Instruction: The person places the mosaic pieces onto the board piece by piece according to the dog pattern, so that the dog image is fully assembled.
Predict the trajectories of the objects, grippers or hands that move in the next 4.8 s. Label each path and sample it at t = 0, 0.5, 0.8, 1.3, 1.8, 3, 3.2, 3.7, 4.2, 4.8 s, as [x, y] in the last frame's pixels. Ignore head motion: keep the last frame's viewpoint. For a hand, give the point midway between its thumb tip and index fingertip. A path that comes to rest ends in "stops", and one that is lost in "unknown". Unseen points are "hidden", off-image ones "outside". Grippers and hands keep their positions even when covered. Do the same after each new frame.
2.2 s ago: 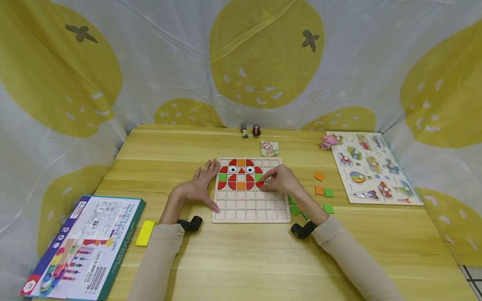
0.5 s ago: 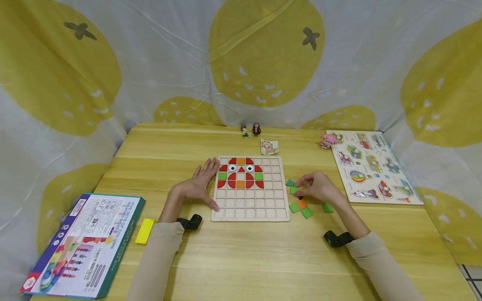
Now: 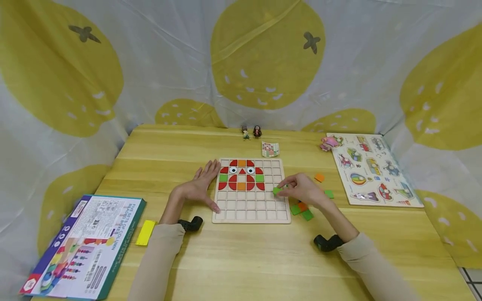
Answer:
green square tile: [277, 191] [242, 194] stops
green square tile: [295, 210] [295, 210] [295, 210] [295, 210] [295, 210] [269, 198] [247, 204] [243, 205] stops
right hand: [272, 192] [237, 197] [237, 197] [245, 190] [301, 211] [266, 200] [245, 206] [238, 206] stops

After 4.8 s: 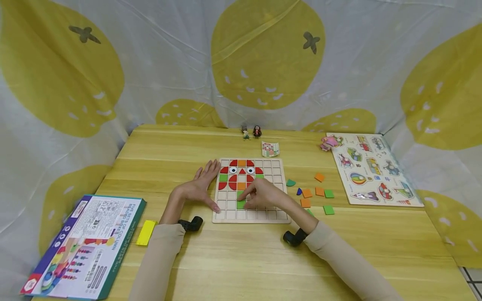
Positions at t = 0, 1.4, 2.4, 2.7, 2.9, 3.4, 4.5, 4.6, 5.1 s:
green square tile: [310, 212] [310, 212] [246, 213] [241, 215] stops
orange square tile: [307, 193] [307, 193] [307, 193] [307, 193] [307, 193] [307, 193] [310, 192] [308, 188] [257, 195]
right hand: [235, 205] [302, 205] [244, 215] [238, 217] [236, 215] [235, 217] [303, 193] [302, 190] [251, 196]

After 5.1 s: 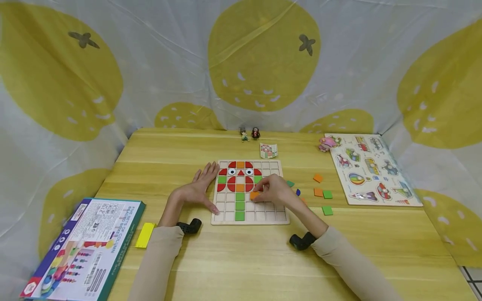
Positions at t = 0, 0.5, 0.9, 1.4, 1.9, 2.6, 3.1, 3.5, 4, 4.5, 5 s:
orange square tile: [318, 178] [318, 178] [318, 178] [318, 178] [311, 179] [266, 192] [259, 196] stops
right hand: [250, 197] [245, 197] [247, 195] [308, 175] [307, 180] [261, 195] [255, 197] [256, 193] [293, 186] [282, 188] [289, 187]

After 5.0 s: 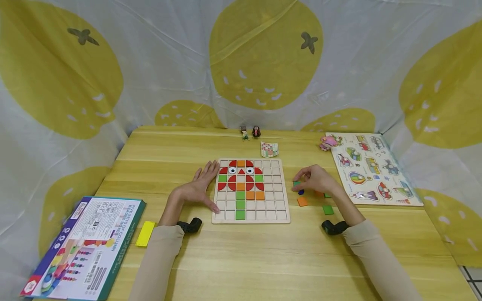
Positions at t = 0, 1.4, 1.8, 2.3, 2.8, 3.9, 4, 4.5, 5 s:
teal quarter-circle tile: [297, 184] [272, 193] stops
small blue tile: [301, 191] hidden hidden hidden [302, 191] [278, 197] stops
right hand: [289, 186] [267, 194] [266, 197] [268, 194] [297, 192] [275, 198] [274, 197] [302, 199] [297, 205]

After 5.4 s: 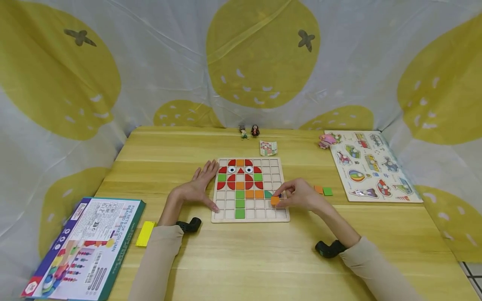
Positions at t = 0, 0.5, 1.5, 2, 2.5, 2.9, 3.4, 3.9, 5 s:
orange square tile: [276, 201] [260, 204] stops
green square tile: [328, 191] [328, 191] [328, 191] [328, 191] [326, 191] [321, 192] [280, 196] [270, 203] [269, 204]
right hand: [271, 202] [255, 206] [256, 202] [316, 191] [319, 192] [316, 194] [276, 199] [267, 205] [319, 209]

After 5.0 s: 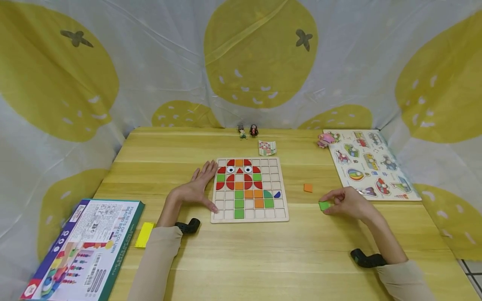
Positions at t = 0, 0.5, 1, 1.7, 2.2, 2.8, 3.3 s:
green square tile: [325, 206] [311, 203] [269, 213] stops
orange square tile: [308, 188] [308, 188] [308, 188] [308, 188] [307, 188] [305, 188] [252, 205]
right hand: [318, 208] [308, 204] [267, 215] [266, 216] [272, 202] [299, 191] [248, 207]

